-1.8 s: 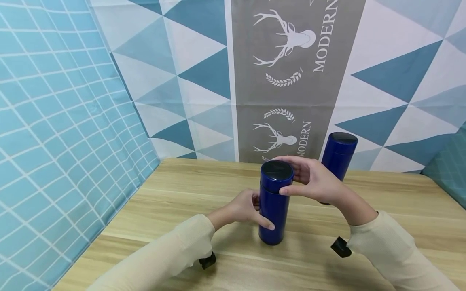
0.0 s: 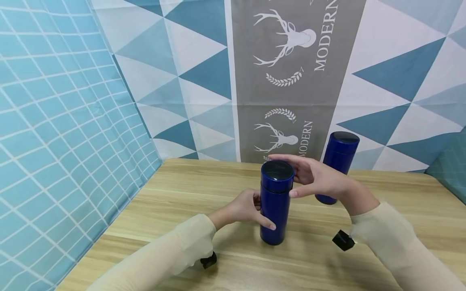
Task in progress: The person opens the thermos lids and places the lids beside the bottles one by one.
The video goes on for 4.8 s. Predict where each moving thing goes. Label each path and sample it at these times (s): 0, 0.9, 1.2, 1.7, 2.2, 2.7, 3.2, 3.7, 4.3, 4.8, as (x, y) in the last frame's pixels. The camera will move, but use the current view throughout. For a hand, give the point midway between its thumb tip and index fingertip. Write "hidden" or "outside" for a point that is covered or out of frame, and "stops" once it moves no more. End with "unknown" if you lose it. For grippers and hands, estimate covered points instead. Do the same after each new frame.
right hand: (276, 175) (268, 173) (268, 175) (269, 176) (269, 175) (269, 176) (269, 175) (270, 176) (270, 175) (269, 168)

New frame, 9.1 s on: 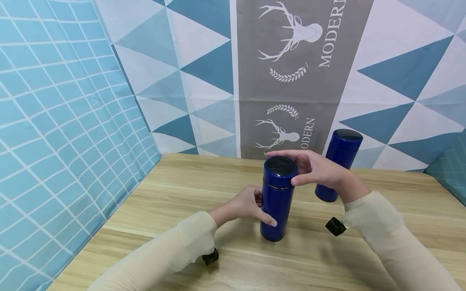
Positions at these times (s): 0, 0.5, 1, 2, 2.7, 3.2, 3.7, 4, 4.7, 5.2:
blue thermos lid with black top: (280, 171) (280, 171) (280, 171) (281, 171) (281, 172) (281, 171) (281, 171) (281, 170) (283, 163) (299, 155)
right hand: (276, 169) (274, 167) (273, 169) (276, 171) (277, 170) (276, 168) (277, 170) (278, 172) (280, 162) (299, 156)

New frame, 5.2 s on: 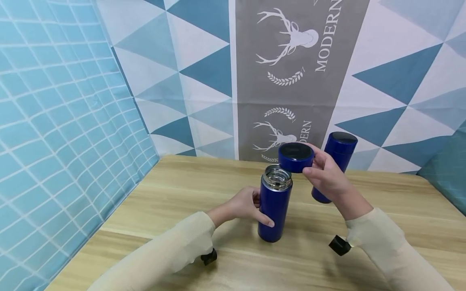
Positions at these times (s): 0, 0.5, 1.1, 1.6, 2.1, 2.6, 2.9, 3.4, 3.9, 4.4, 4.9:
blue thermos bottle: (274, 209) (273, 208) (273, 207) (272, 206) (262, 198) (248, 188) (238, 184) (222, 177) (211, 176) (207, 178) (206, 178)
blue thermos lid with black top: (296, 157) (310, 161) (317, 167) (317, 188) (325, 197) (330, 205) (333, 209) (339, 216) (343, 220) stops
left hand: (270, 216) (269, 217) (271, 212) (272, 210) (261, 202) (247, 192) (237, 187) (220, 179) (207, 177) (203, 179) (204, 179)
right hand: (296, 157) (311, 160) (314, 165) (315, 186) (319, 197) (321, 205) (325, 210) (330, 218) (335, 220) stops

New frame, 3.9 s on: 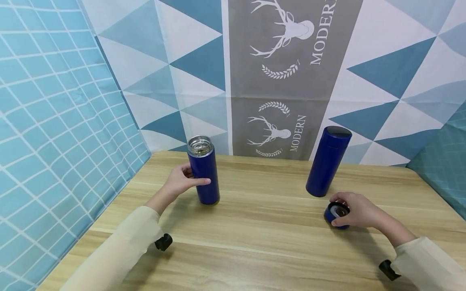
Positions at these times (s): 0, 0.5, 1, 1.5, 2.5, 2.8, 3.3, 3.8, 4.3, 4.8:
blue thermos lid with black top: (338, 214) (341, 213) (341, 215) (348, 219) stops
left hand: (201, 174) (197, 176) (197, 177) (197, 177) (197, 173) (194, 171) (186, 168) (170, 170) (179, 184) (219, 198)
right hand: (330, 215) (332, 215) (332, 214) (332, 195) (338, 152) (340, 138) (333, 131) (332, 131) (332, 133) (323, 135)

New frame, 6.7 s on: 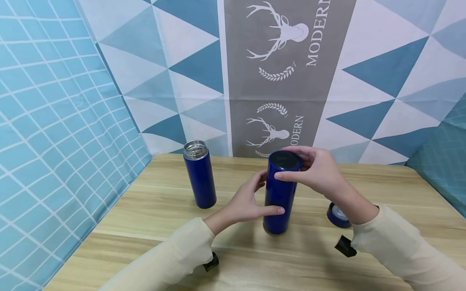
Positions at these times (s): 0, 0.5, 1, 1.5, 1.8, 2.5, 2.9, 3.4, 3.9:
blue thermos bottle with black-topped lid: (280, 192) (273, 197) (269, 198) stops
left hand: (276, 189) (274, 191) (271, 193) (271, 196) (273, 198) (272, 203) (272, 206) stops
right hand: (276, 163) (268, 170) (263, 171) (264, 173) (263, 173) (261, 176) stops

